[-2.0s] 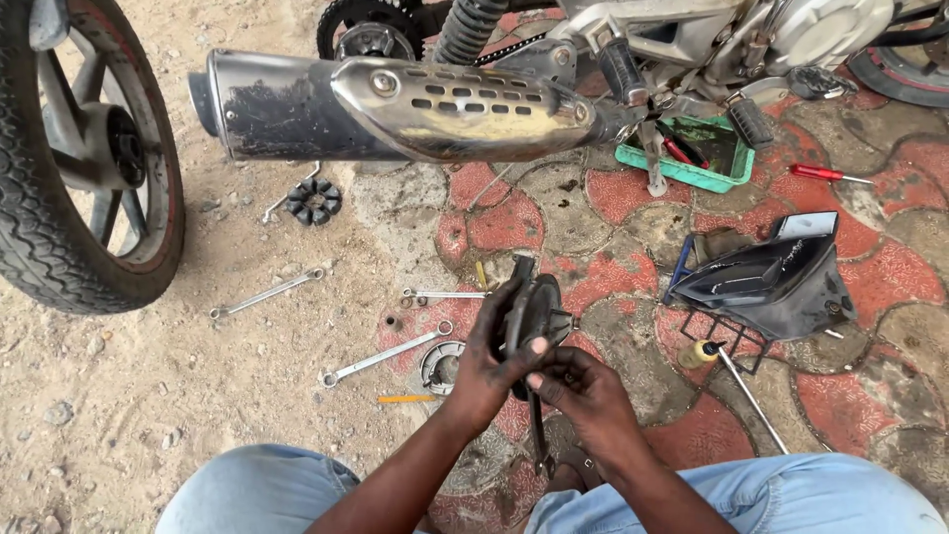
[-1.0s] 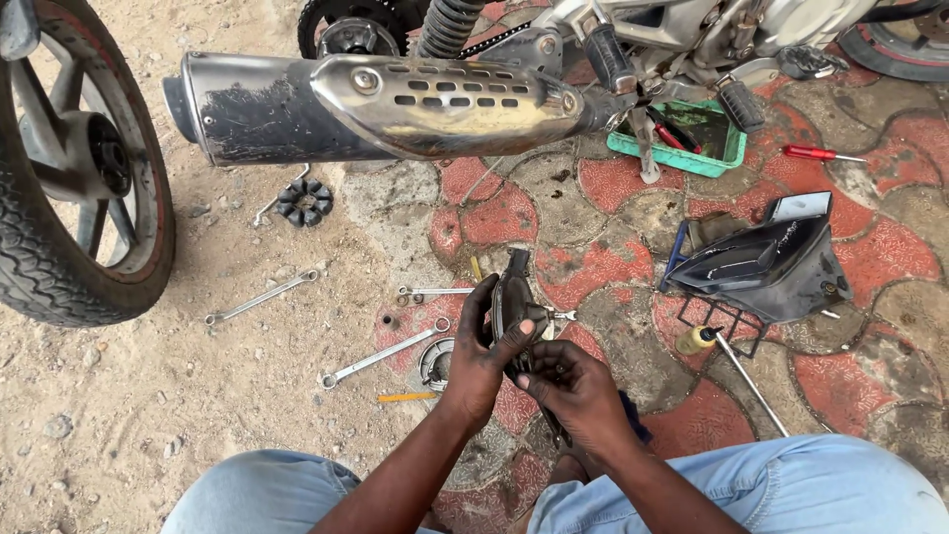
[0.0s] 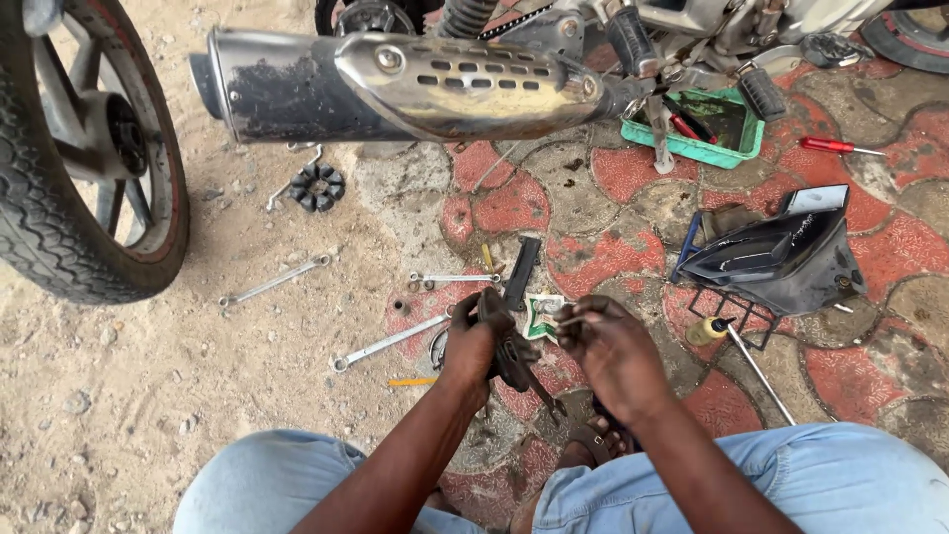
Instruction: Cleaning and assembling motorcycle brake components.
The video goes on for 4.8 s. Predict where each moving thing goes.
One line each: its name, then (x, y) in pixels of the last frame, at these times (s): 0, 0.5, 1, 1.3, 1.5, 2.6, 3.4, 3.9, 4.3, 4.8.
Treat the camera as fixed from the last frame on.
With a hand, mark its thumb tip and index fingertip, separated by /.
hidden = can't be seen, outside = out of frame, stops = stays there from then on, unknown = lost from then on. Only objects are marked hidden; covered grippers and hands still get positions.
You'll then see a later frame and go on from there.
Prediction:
round dark brake backing plate: (501, 338) (514, 308) (511, 305) (515, 298) (521, 298) (539, 316) (522, 307) (528, 308) (533, 308) (546, 320)
metal brake lever arm: (538, 387) (545, 381) (543, 381) (543, 377) (542, 377) (519, 401) (548, 384) (554, 363) (552, 363) (543, 392)
left hand: (508, 319)/(484, 296) (499, 303)/(492, 267) (502, 302)/(486, 260) (508, 302)/(491, 257) (507, 304)/(493, 254) (502, 282)/(507, 278) (517, 294)/(499, 276) (533, 308)/(512, 283) (542, 314)/(519, 284) (553, 329)/(538, 303)
right hand: (581, 320)/(571, 317) (526, 368)/(541, 397) (527, 371)/(541, 397) (527, 373)/(543, 401) (528, 376)/(540, 406) (516, 362)/(518, 407) (531, 361)/(539, 350) (535, 358)/(537, 349) (534, 361)/(540, 354) (550, 350)/(544, 357)

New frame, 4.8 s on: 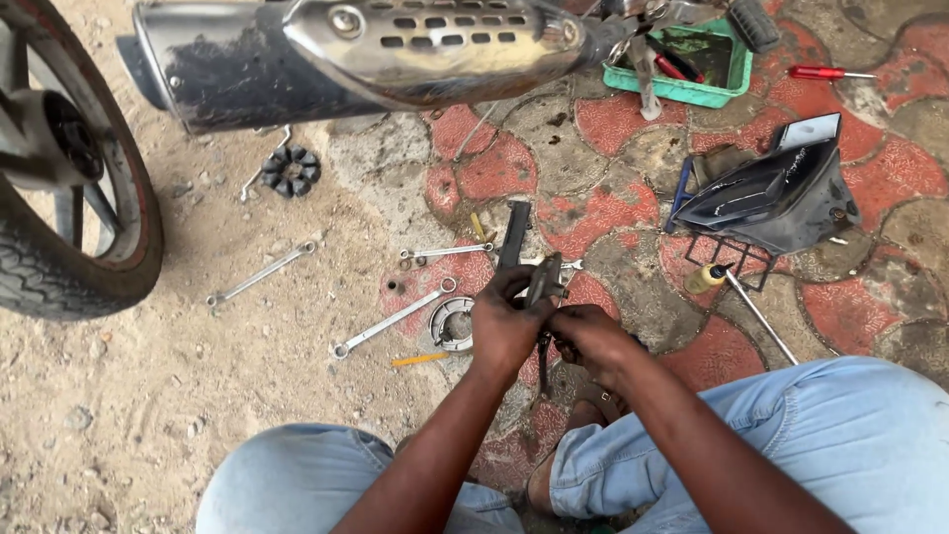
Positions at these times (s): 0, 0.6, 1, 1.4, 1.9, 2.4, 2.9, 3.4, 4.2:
round dark brake backing plate: (541, 291) (538, 306) (532, 317) (528, 322) (534, 318) (528, 330) (527, 322) (528, 289) (542, 294)
metal brake lever arm: (544, 363) (540, 366) (543, 357) (546, 375) (553, 369) (558, 375) (546, 369) (549, 328) (553, 338)
left hand: (549, 300)/(532, 274) (555, 301)/(534, 280) (548, 298)/(530, 284) (540, 298)/(527, 288) (539, 283)/(527, 282) (540, 280)/(528, 290) (546, 298)/(522, 284) (534, 288)/(515, 259) (544, 296)/(529, 263)
right hand: (548, 320)/(543, 327) (546, 324)/(540, 325) (543, 328)/(537, 328) (543, 327)/(538, 336) (546, 321)/(543, 331) (552, 317)/(543, 326) (546, 315)/(543, 324) (535, 335)/(543, 318) (536, 349)/(550, 322)

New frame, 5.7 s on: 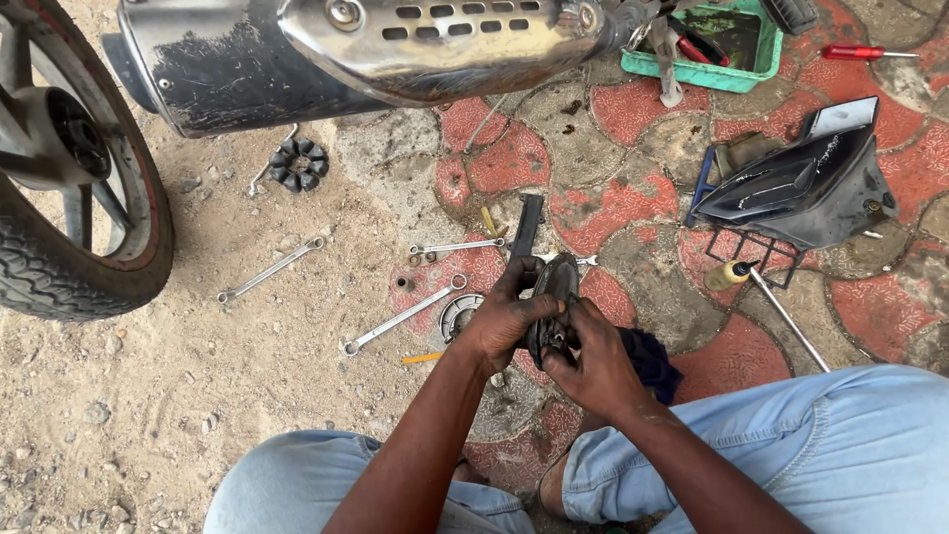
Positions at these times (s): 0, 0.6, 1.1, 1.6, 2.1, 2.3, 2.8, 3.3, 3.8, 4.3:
round dark brake backing plate: (553, 307) (553, 308) (551, 298) (547, 300) (542, 313) (546, 314) (542, 316) (544, 321) stops
metal brake lever arm: (564, 349) (565, 351) (564, 344) (572, 348) (567, 353) (568, 351) (561, 351) (566, 358) (574, 369) (575, 365)
left hand: (559, 306)/(549, 268) (560, 310)/(548, 269) (556, 300)/(543, 262) (554, 284)/(536, 260) (557, 288)/(538, 269) (569, 285)/(545, 268) (566, 295)/(544, 273) (568, 293)/(541, 271) (574, 290)/(561, 279) (563, 285)/(556, 273)
right hand: (551, 357)/(556, 318) (548, 359)/(555, 312) (548, 352)/(557, 321) (553, 354)/(561, 313) (568, 325)/(565, 307) (567, 309)/(565, 306) (560, 325)/(562, 321) (563, 324)/(556, 314) stops

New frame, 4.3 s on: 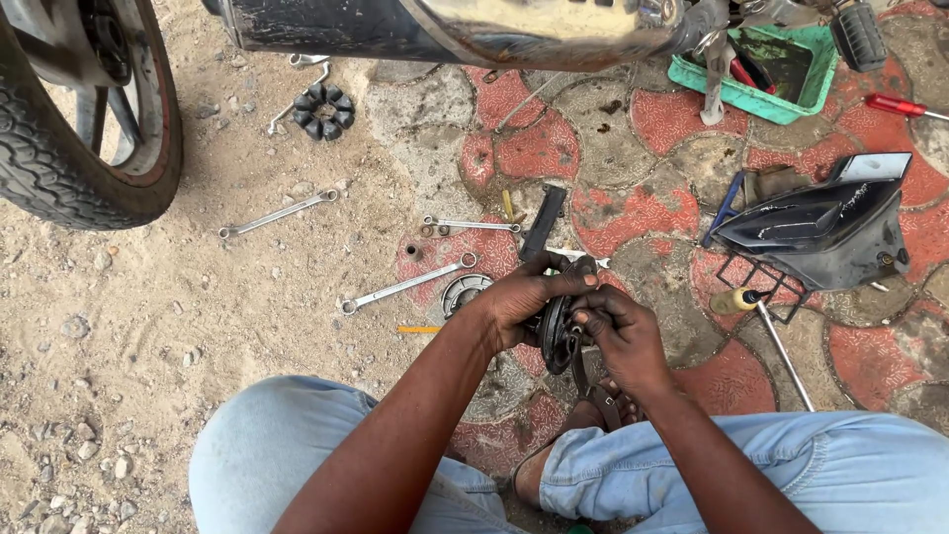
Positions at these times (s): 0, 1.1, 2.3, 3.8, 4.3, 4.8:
round dark brake backing plate: (562, 317) (548, 291) (564, 254) (569, 254) (565, 252) (558, 251)
metal brake lever arm: (578, 362) (573, 327) (574, 310) (561, 323) (556, 324) (553, 314)
left hand: (587, 279)/(576, 268) (555, 245)/(534, 247) (536, 254)/(528, 218) (553, 261)/(529, 204) (544, 266)/(527, 208) (541, 269)/(522, 211)
right hand: (579, 316)/(577, 308) (570, 300)/(562, 295) (608, 310)/(598, 285) (551, 320)/(576, 360) (544, 320)/(568, 358) (540, 315)/(566, 344)

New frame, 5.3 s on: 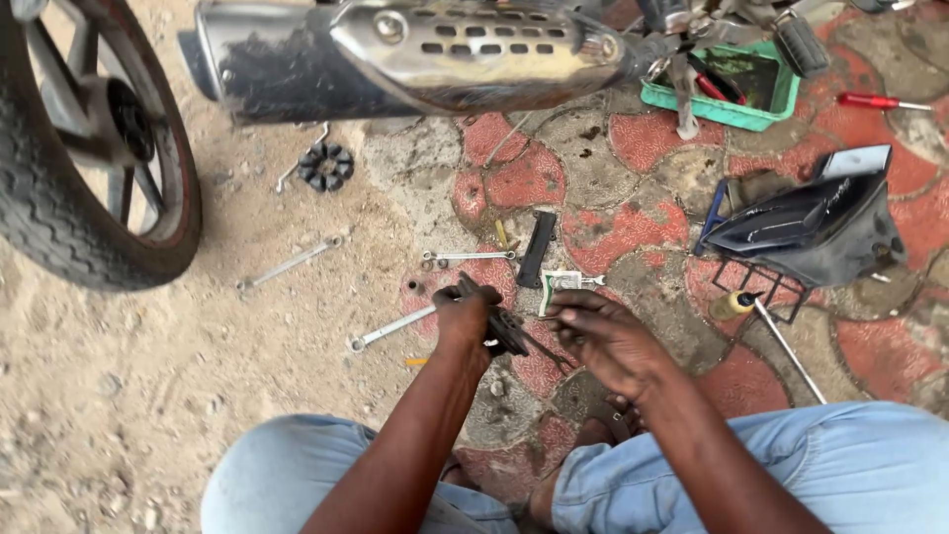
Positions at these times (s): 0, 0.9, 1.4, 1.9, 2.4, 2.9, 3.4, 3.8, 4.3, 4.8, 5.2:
round dark brake backing plate: (489, 314) (508, 309) (578, 298) (621, 330) (589, 345) (567, 314) (572, 315) (573, 315) (578, 315) stops
metal brake lever arm: (540, 347) (552, 352) (565, 336) (556, 352) (534, 379) (552, 375) (564, 376) (564, 373) (564, 373) (568, 372) (587, 373)
left hand: (496, 293)/(452, 286) (521, 293)/(489, 281) (536, 267)/(558, 263) (564, 319)/(583, 298) (556, 303)/(566, 309) (536, 299)/(542, 288) (550, 301)/(550, 287) (548, 299)/(551, 287) (547, 295)/(558, 285) (549, 295)/(558, 285) (557, 302)/(557, 286)
right hand: (567, 316)/(560, 303) (532, 311)/(526, 327) outside (759, 283)/(745, 247) (640, 296)/(629, 282) (626, 318)/(621, 308) (602, 327)/(601, 307) (585, 334)/(586, 315) (583, 337)/(585, 327) (587, 336)/(585, 316) (585, 331)/(581, 315)

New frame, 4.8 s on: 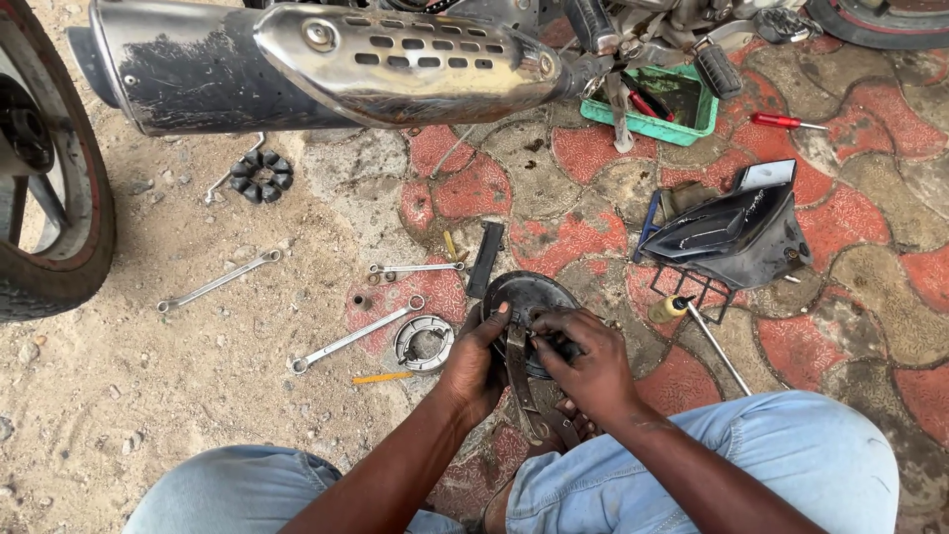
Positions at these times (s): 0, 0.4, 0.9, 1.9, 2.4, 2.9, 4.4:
round dark brake backing plate: (532, 323) (530, 318) (535, 312) (546, 319) (549, 318) (544, 315) (500, 278)
metal brake lever arm: (522, 383) (540, 383) (543, 389) (550, 391) (552, 391) (552, 386) (498, 345)
left hand: (504, 305)/(513, 295) (511, 312)/(511, 296) (525, 323)/(511, 292) (520, 316)/(528, 299) (525, 316)/(528, 295) (526, 315)/(527, 292) (476, 277)/(478, 254)
right hand: (540, 346)/(539, 326) (538, 341)/(534, 325) (545, 348)/(544, 326) (544, 343)/(538, 327) (545, 345)/(542, 328) (550, 342)/(538, 321) (500, 309)/(499, 288)

